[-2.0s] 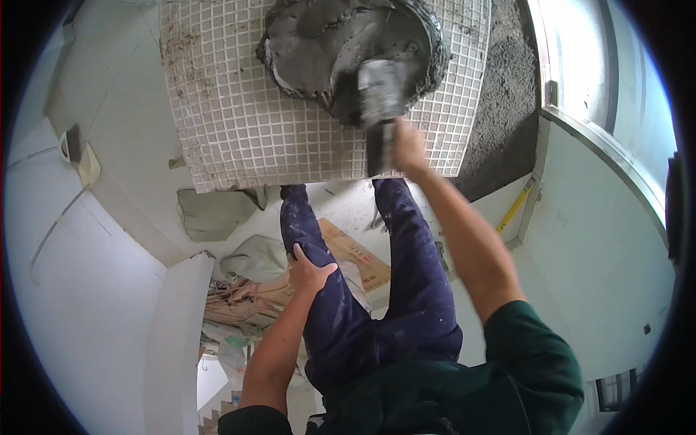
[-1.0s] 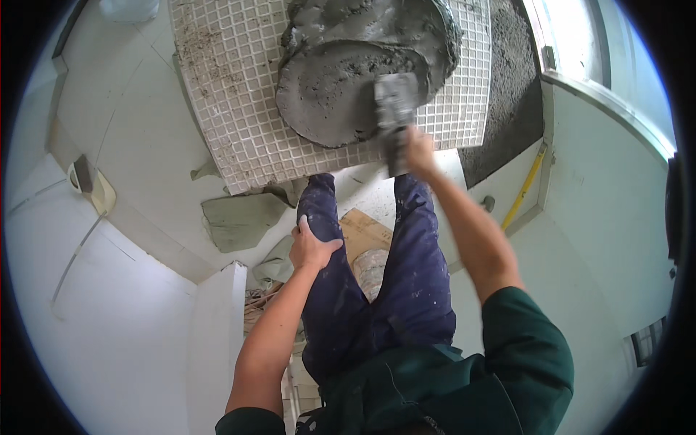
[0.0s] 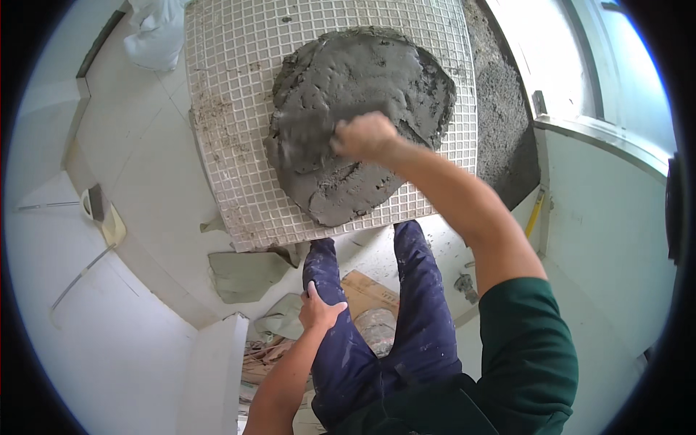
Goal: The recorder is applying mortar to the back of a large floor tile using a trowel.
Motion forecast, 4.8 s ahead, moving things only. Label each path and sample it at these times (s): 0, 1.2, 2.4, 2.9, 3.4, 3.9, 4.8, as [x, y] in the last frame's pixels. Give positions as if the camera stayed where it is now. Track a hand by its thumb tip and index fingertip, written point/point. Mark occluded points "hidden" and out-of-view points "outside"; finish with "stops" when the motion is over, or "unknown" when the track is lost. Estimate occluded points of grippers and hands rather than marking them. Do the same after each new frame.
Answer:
rectangular steel trowel: [321, 133] [394, 109] [350, 114] [445, 38] [282, 24] [300, 203] [248, 9]
left hand: [344, 306]/[311, 283] [370, 310]/[336, 291] [251, 213]/[250, 218] [241, 219]/[245, 224] [240, 220]/[242, 223] [233, 213]/[247, 214] [240, 225]/[251, 230]
right hand: [343, 135]/[357, 134] [398, 123]/[406, 126] [344, 127]/[356, 125] [445, 31]/[453, 44] [285, 9]/[293, 25] [306, 197]/[322, 189] [250, 6]/outside

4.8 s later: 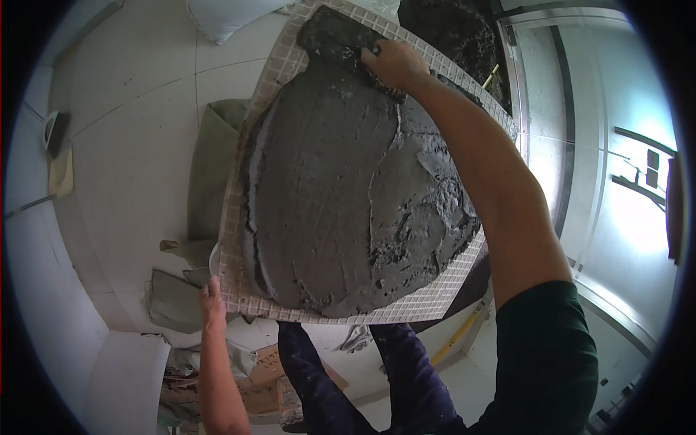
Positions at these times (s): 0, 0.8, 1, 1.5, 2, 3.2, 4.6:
rectangular steel trowel: [353, 52] [411, 64] [421, 64] [490, 86] [497, 129] [490, 184] [427, 252]
left hand: [211, 276]/[220, 283] [197, 289]/[199, 290] [193, 289]/[190, 292] [183, 290]/[179, 290] [175, 288]/[169, 290] [181, 290]/[171, 296] [203, 286]/[184, 285]
right hand: [363, 54]/[376, 53] [419, 74]/[430, 67] [427, 76]/[440, 79] [486, 77]/[490, 86] [498, 134]/[498, 141] [502, 191]/[496, 200] [428, 266]/[430, 271]

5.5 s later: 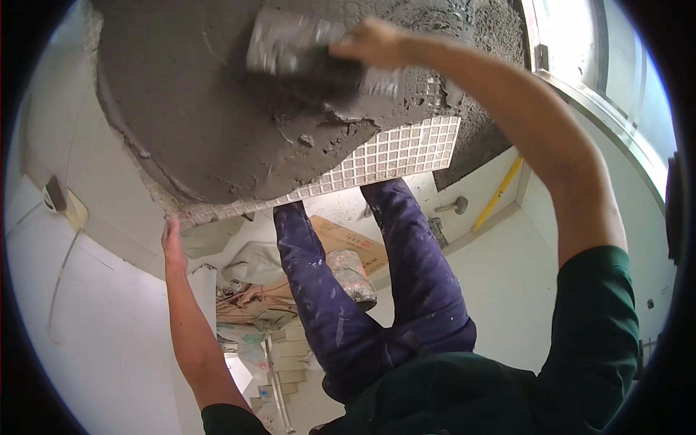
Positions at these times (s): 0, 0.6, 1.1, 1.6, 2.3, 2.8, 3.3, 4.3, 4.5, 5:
rectangular steel trowel: [315, 57] [343, 126] [419, 164] [452, 150] [438, 185] [351, 109] [359, 200] [231, 229] [300, 165] [202, 205]
left hand: [175, 215]/[172, 215] [203, 242]/[188, 233] [289, 279]/[256, 255] [308, 273]/[273, 250] [307, 282]/[269, 260] [313, 282]/[276, 262] [313, 281]/[277, 263] [310, 281]/[277, 262] [301, 285]/[267, 264] [300, 284]/[268, 263]
right hand: [336, 50]/[357, 60] [329, 153]/[339, 158] [416, 173]/[408, 185] [462, 155]/[447, 161] [432, 199]/[426, 204] [371, 116]/[373, 116] [368, 208]/[378, 198] [235, 238]/[250, 230] [308, 166]/[307, 182] [206, 216]/[222, 212]

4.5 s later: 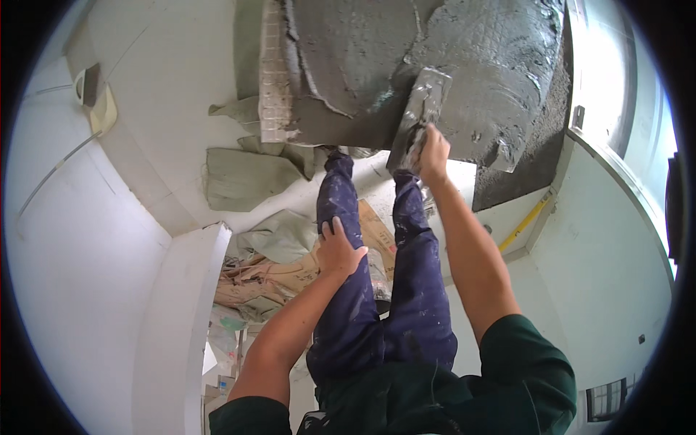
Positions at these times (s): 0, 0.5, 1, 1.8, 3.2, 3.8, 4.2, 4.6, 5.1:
rectangular steel trowel: [420, 120] [294, 127] [316, 90] outside outside outside outside outside outside
left hand: [363, 249]/[331, 219] [363, 248]/[332, 217] [370, 243]/[338, 215] [402, 225]/[367, 195] [404, 235]/[362, 217] [406, 234]/[365, 216] [402, 233]/[361, 214] [403, 234]/[361, 216] [407, 241]/[364, 225]
right hand: [427, 123]/[421, 137] [299, 137]/[311, 144] [318, 93]/[340, 99] outside outside outside outside outside unknown

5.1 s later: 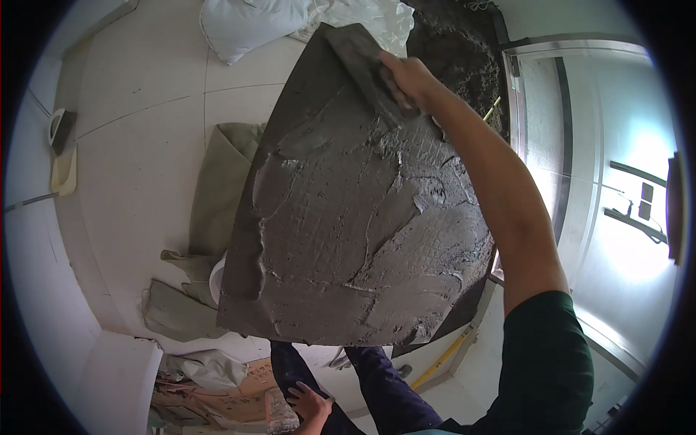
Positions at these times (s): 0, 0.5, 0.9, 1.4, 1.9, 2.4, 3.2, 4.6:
rectangular steel trowel: [372, 74] [363, 93] [445, 168] [458, 120] [492, 209] [514, 192] [466, 161] [290, 242]
left hand: [334, 399]/[296, 385] [333, 393]/[294, 377] [332, 394]/[294, 376] [330, 397]/[292, 379] [326, 396]/[289, 375] [320, 399]/[284, 376] [315, 404]/[284, 383] [323, 398]/[292, 381]
right hand: [384, 57]/[391, 81] [353, 105]/[365, 110] [442, 168]/[444, 179] [458, 120]/[454, 131] [495, 208]/[491, 217] [523, 185]/[515, 195] [483, 157]/[472, 169] [298, 253]/[314, 236]

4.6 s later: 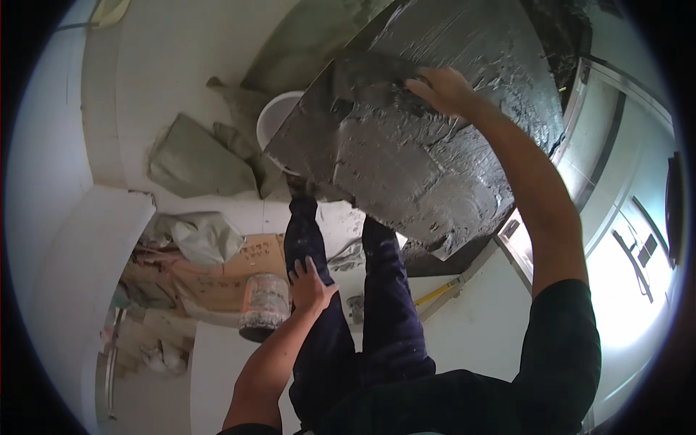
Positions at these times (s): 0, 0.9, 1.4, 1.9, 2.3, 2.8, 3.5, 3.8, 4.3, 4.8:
rectangular steel trowel: [391, 80] [493, 129] [365, 124] [308, 144] [276, 155] [337, 192] [380, 239] [426, 243] [458, 234] [418, 271]
left hand: [334, 286]/[305, 258] [338, 285]/[314, 256] [337, 286]/[312, 257] [333, 285]/[307, 255] [318, 289]/[294, 258] [302, 293]/[282, 258] [292, 293]/[280, 258] [297, 292]/[286, 257] stops
right hand: [402, 90]/[413, 86] [505, 136]/[496, 149] [379, 134]/[385, 140] [305, 160]/[321, 149] [274, 182]/[294, 179] [329, 220]/[348, 218] [373, 252]/[383, 253] [418, 252]/[412, 256] [446, 247]/[439, 248] [418, 278]/[409, 279]

